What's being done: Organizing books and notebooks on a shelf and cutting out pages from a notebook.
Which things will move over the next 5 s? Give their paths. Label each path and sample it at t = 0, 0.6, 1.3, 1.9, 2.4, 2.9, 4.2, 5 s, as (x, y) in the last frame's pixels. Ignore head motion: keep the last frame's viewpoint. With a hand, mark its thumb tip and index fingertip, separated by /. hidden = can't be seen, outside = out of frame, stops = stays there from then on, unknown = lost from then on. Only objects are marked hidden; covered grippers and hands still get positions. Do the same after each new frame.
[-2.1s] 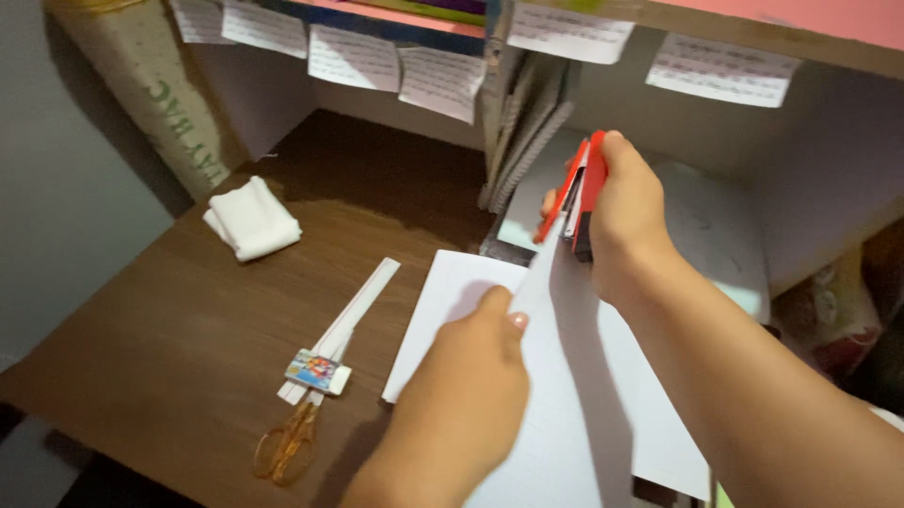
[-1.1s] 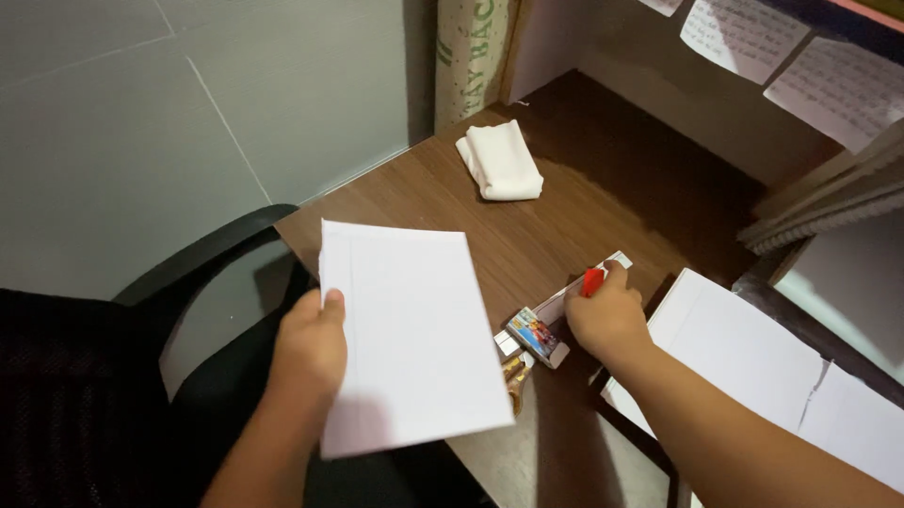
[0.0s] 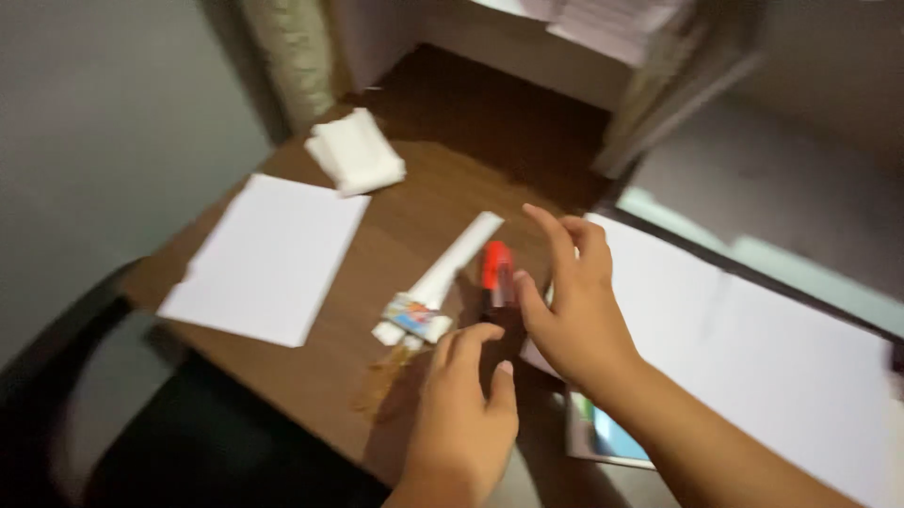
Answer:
open white notebook: (734, 346) (763, 366) (837, 364) (843, 364) (713, 362) (699, 380) (664, 381) (662, 378)
left hand: (499, 374)/(497, 335) (576, 309)/(561, 305) (717, 343)/(706, 344) (682, 337)/(680, 338) (593, 299)/(625, 229) (667, 323)/(680, 297) stops
right hand: (528, 280)/(538, 212) (697, 402)/(707, 342) outside/(797, 355) outside/(846, 343) (845, 372)/(810, 377) (837, 408)/(831, 445) (812, 466)/outside (893, 479)/(889, 481)

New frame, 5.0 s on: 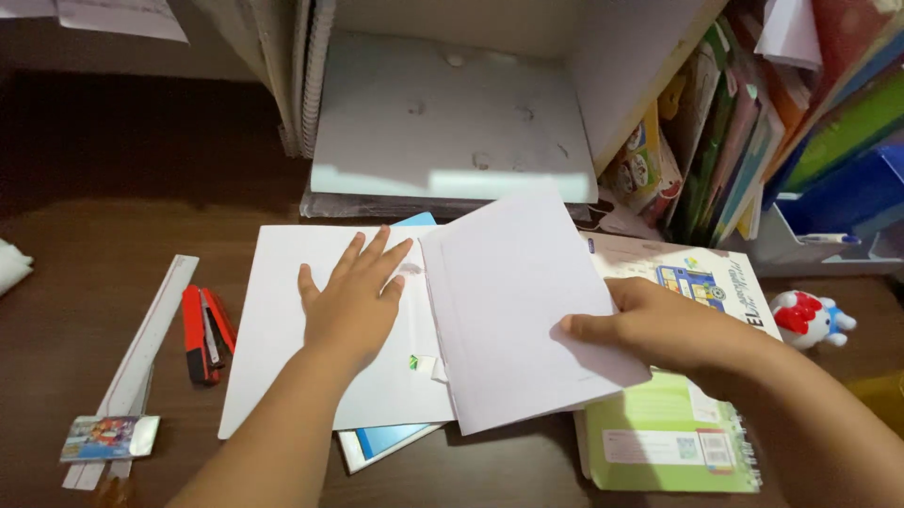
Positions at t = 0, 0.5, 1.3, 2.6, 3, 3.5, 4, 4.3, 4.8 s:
open white notebook: (421, 327) (460, 331) stops
folded grid-paper pages: (530, 303) (343, 339) (330, 349) (111, 363) (32, 416) (168, 364) (165, 311) (178, 305) (180, 291)
left hand: (400, 278)/(407, 246) (277, 246)/(315, 263) (267, 313)/(270, 324) outside outside (42, 360)/(56, 367) (67, 305)/(76, 317) (91, 296)/(103, 306) (87, 263)/(97, 272)
right hand: (573, 329)/(586, 323) (423, 353)/(390, 319) (421, 275)/(411, 236) (280, 293)/(287, 304) (219, 317)/(254, 351) (338, 291)/(342, 309) (392, 276)/(385, 280) (336, 281)/(359, 319) (360, 280)/(393, 319)

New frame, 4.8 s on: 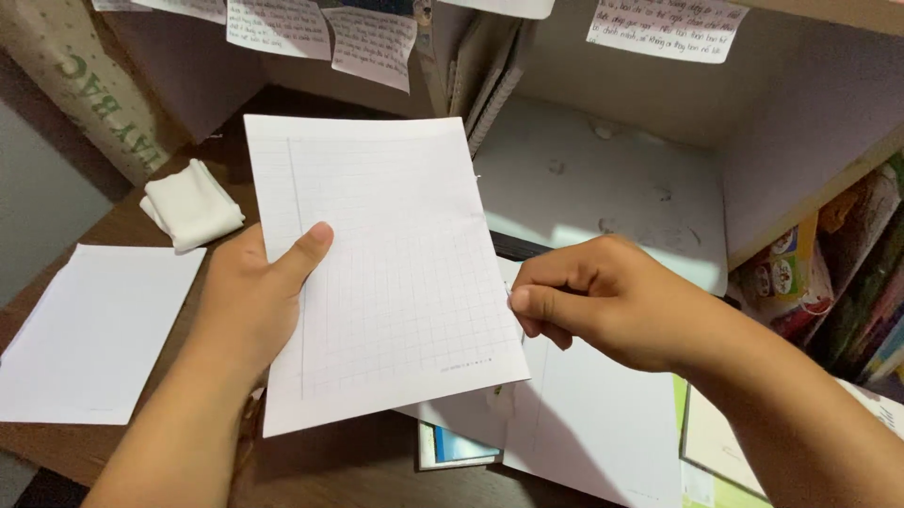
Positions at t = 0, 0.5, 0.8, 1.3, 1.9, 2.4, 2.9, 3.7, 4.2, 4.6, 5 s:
folded grid-paper pages: (381, 271) (404, 242) (436, 268) (491, 207) (443, 261) (456, 267) (461, 259) (403, 269) (436, 335) (525, 337) (552, 331)
small white paper scrap: hidden hidden hidden hidden (597, 123) (617, 127) (628, 120) (490, 173) (435, 170) (474, 149) (512, 131)
left hand: (326, 234)/(322, 241) (345, 212)/(346, 213) (399, 249)/(357, 221) (465, 262)/(487, 191) (487, 161)/(526, 166) (513, 153)/(538, 162) (524, 151)/(551, 159) (394, 209)/(446, 196) (409, 219)/(398, 214) (436, 198)/(431, 201) (486, 207)/(478, 211)
right hand: (516, 302)/(534, 342) (546, 252)/(552, 292) (530, 248)/(529, 297) (514, 190)/(521, 257) (645, 94)/(698, 192) (645, 117)/(722, 179) (656, 107)/(730, 178) (513, 201)/(504, 165) (444, 219)/(452, 251) (496, 200)/(493, 234) (508, 162)/(491, 165)

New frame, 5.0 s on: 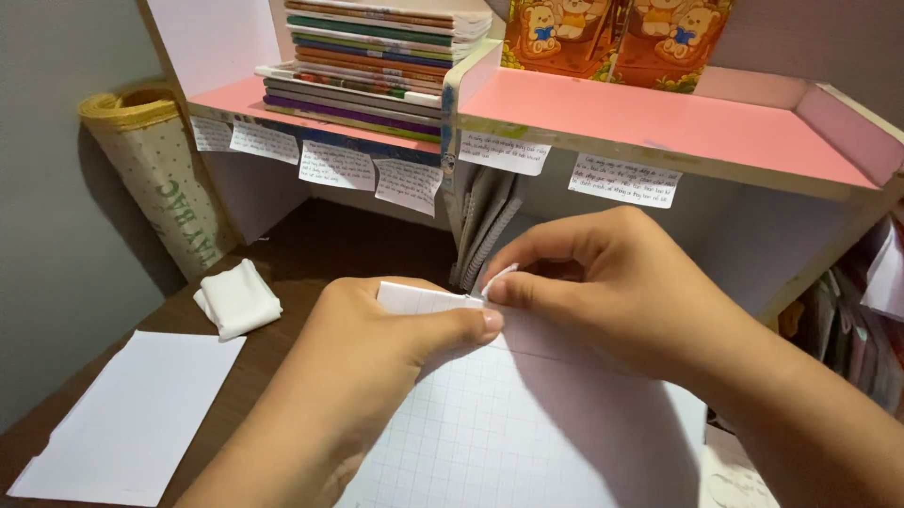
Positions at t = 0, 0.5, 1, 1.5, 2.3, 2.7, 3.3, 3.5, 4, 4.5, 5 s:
folded grid-paper pages: (530, 416) (516, 431) (436, 452) (413, 450) (388, 442) (409, 440) (428, 447) (433, 416) (496, 432) (518, 364) (546, 351)
small white paper scrap: (499, 277) (529, 247) hidden hidden hidden hidden hidden hidden hidden hidden hidden
left hand: (481, 328)/(477, 328) (482, 350)/(473, 345) (418, 379)/(417, 372) (393, 382)/(387, 378) (381, 363)/(371, 351) (391, 358)/(381, 351) (420, 378)/(410, 367) (406, 357)/(374, 280) (498, 358)/(487, 356) (517, 335)/(519, 330) (543, 307)/(543, 318)
right hand: (496, 297)/(486, 296) (527, 272)/(522, 278) (562, 397)/(550, 391) (537, 364)/(518, 356) (527, 363)/(529, 368) (536, 362)/(545, 372) (531, 397)/(539, 398) (533, 357)/(532, 363) (517, 340)/(519, 358) (568, 308)/(555, 311) (612, 290)/(603, 290)

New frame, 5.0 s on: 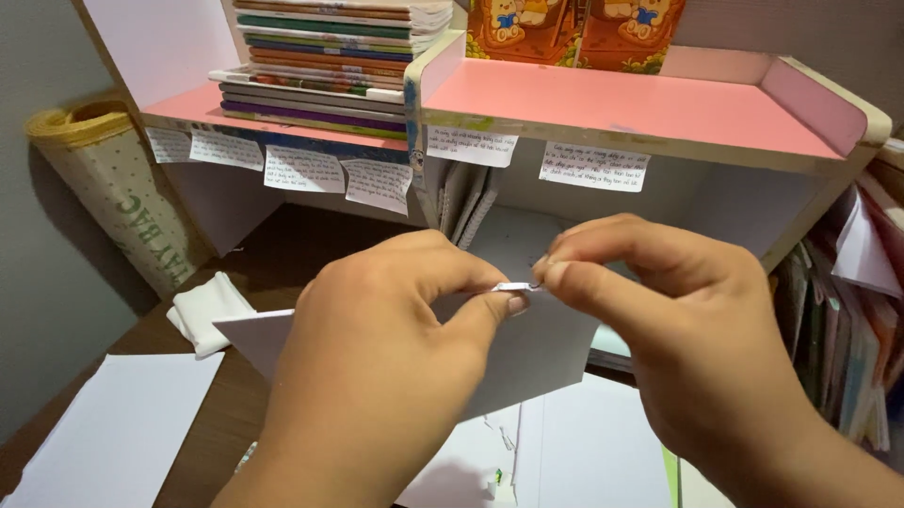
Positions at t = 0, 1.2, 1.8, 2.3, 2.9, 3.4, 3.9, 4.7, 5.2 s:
folded grid-paper pages: (501, 353) (487, 423) (460, 414) (477, 378) (469, 343) (493, 326) (513, 305) (533, 310) (465, 374)
left hand: (495, 308)/(497, 319) (493, 368)/(492, 385) (421, 348)/(431, 352) (378, 305)/(393, 298) (316, 303)/(347, 284) (316, 299)/(360, 256) (327, 279)/(381, 244) (333, 283)/(385, 230) (330, 339)/(366, 299)
right hand: (565, 285)/(555, 286) (597, 200)/(581, 206) (565, 414)/(547, 414) (586, 245)/(486, 268) (552, 289)/(520, 285) (593, 297)/(558, 290) (610, 308)/(594, 294) (567, 341)/(547, 307) (508, 427)/(473, 389)

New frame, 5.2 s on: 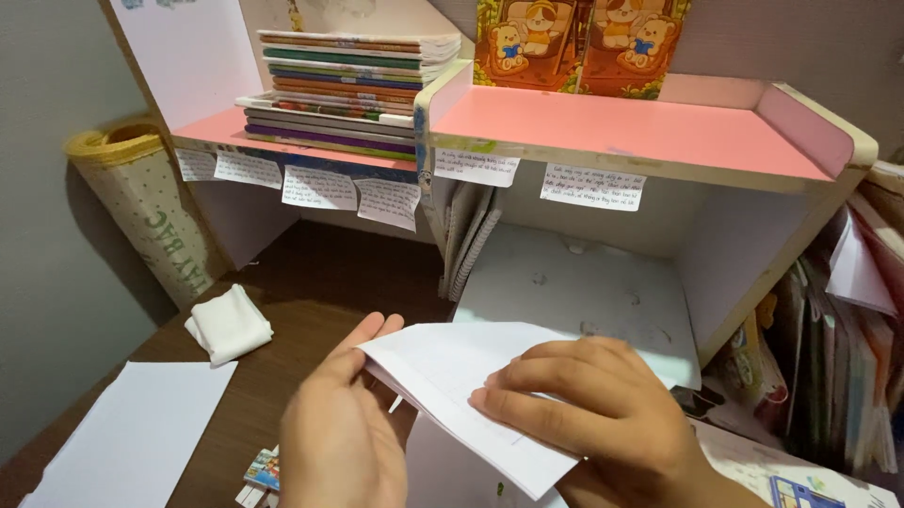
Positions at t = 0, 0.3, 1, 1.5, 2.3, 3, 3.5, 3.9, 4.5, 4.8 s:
folded grid-paper pages: (473, 388) (461, 399) (347, 386) (372, 453) (359, 460) (378, 430) (331, 418) (294, 438) outside outside
left hand: (347, 354)/(379, 317) (348, 343)/(375, 318) (298, 279)/(315, 282) (281, 394)/(301, 394) (306, 416)/(324, 416) (386, 351)/(398, 352) (251, 400)/(274, 400) (184, 450)/(205, 447) outside outside
right hand: (514, 439)/(481, 401) (511, 463)/(468, 379) (474, 359)/(472, 357) (477, 375)/(493, 375) (452, 374)/(449, 291) (423, 372)/(425, 374) (484, 376)/(472, 368) (399, 420)/(403, 430) (298, 470)/(291, 455) (252, 504)/(275, 388)

